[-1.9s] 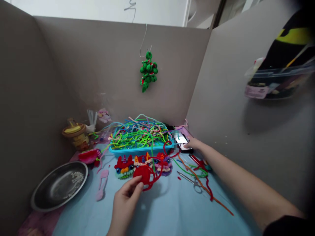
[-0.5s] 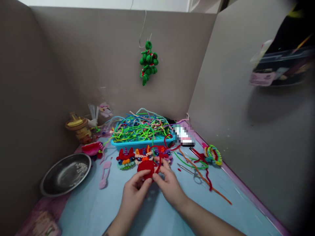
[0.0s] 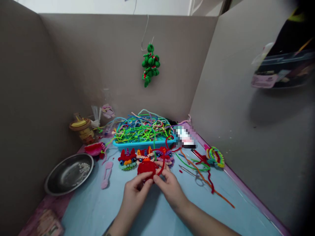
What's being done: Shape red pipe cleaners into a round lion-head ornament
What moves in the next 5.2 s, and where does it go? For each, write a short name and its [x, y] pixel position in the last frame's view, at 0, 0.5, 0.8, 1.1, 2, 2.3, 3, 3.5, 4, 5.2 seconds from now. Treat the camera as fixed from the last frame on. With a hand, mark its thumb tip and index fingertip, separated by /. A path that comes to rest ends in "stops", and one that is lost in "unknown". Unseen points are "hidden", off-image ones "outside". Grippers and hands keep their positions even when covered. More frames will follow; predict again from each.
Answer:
left hand: [152, 180]/[152, 174] [150, 177]/[150, 173] [150, 177]/[149, 173] [154, 182]/[153, 179] [156, 185]/[154, 171] [154, 182]/[152, 172] [149, 177]/[145, 171] [152, 180]/[148, 173] [149, 175]/[144, 169] [151, 178]/[147, 169]
right hand: [154, 174]/[152, 174] [155, 174]/[155, 174] [159, 170]/[159, 170] [161, 169]/[161, 169] [162, 166]/[164, 167] [159, 170]/[161, 171] [167, 163]/[168, 158] [172, 162]/[169, 158] [174, 163]/[170, 162] [159, 172]/[160, 172]

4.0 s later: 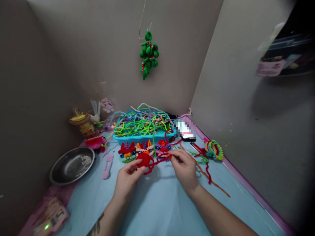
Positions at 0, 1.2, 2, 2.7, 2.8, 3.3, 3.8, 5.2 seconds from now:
right hand: [172, 155]/[168, 154] [157, 164]/[158, 164] [156, 168]/[159, 153] [183, 131]/[188, 126] [183, 128]/[188, 124] [176, 131]/[185, 125] [181, 128]/[191, 124] [189, 129]/[186, 120]

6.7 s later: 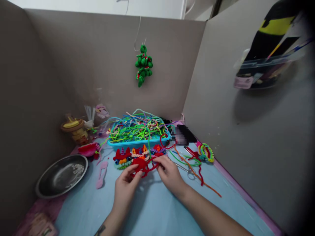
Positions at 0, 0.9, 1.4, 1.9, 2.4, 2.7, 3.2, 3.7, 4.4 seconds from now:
round red pipe-cleaner ornament: [140, 166] [145, 170] [147, 171] [143, 167] stops
left hand: [141, 171]/[138, 165] [140, 171]/[139, 165] [144, 173]/[142, 166] [141, 171]/[136, 164] [143, 172]/[139, 166] [141, 171]/[137, 165] [143, 174]/[140, 167] [144, 176]/[142, 170] [145, 177]/[143, 168]
right hand: [158, 166]/[153, 161] [160, 164]/[155, 163] [154, 170]/[151, 169] [153, 176]/[152, 162] [148, 199]/[139, 203] [155, 176]/[154, 175] [148, 177]/[148, 173] [151, 169]/[151, 170] [151, 170]/[151, 175]

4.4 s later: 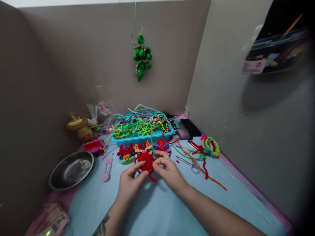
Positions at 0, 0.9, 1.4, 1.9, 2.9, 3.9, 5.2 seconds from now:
round red pipe-cleaner ornament: [145, 162] [145, 161] [142, 160] [138, 160] [145, 161] [133, 158] [148, 161]
left hand: [147, 171]/[145, 162] [149, 170]/[145, 163] [145, 168]/[142, 161] [142, 165]/[138, 159] [149, 171]/[146, 164] [137, 163]/[133, 157] [135, 162]/[134, 155]
right hand: [153, 165]/[154, 169] [156, 163]/[158, 164] [147, 178]/[144, 177] [156, 170]/[151, 176] [152, 165]/[151, 165] [167, 163]/[165, 162] [153, 167]/[155, 169]

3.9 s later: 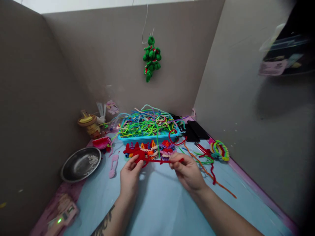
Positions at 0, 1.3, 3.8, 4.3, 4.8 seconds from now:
round red pipe-cleaner ornament: [139, 156] [154, 160] [148, 168] stops
left hand: [143, 161]/[138, 156] [141, 161]/[140, 154] [142, 162]/[142, 159] stops
right hand: [173, 163]/[171, 162] [159, 166]/[160, 168] unknown

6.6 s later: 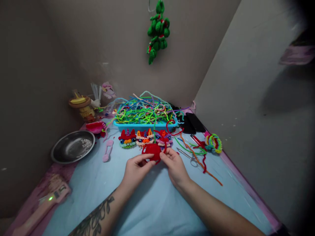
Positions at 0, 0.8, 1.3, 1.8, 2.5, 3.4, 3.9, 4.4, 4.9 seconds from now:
left hand: [155, 161]/[154, 156] [148, 156]/[146, 152] [152, 163]/[149, 158] [149, 158]/[146, 153] [150, 159]/[148, 155] [154, 163]/[150, 152] [156, 165]/[151, 148] [154, 159]/[149, 148] [154, 160]/[146, 151]
right hand: [161, 153]/[163, 156] [167, 150]/[169, 146] [172, 151]/[166, 143] [172, 153]/[167, 152] [163, 152]/[165, 153] [160, 157]/[161, 156] [158, 165]/[150, 162] [159, 167]/[151, 162] [153, 183]/[144, 183]

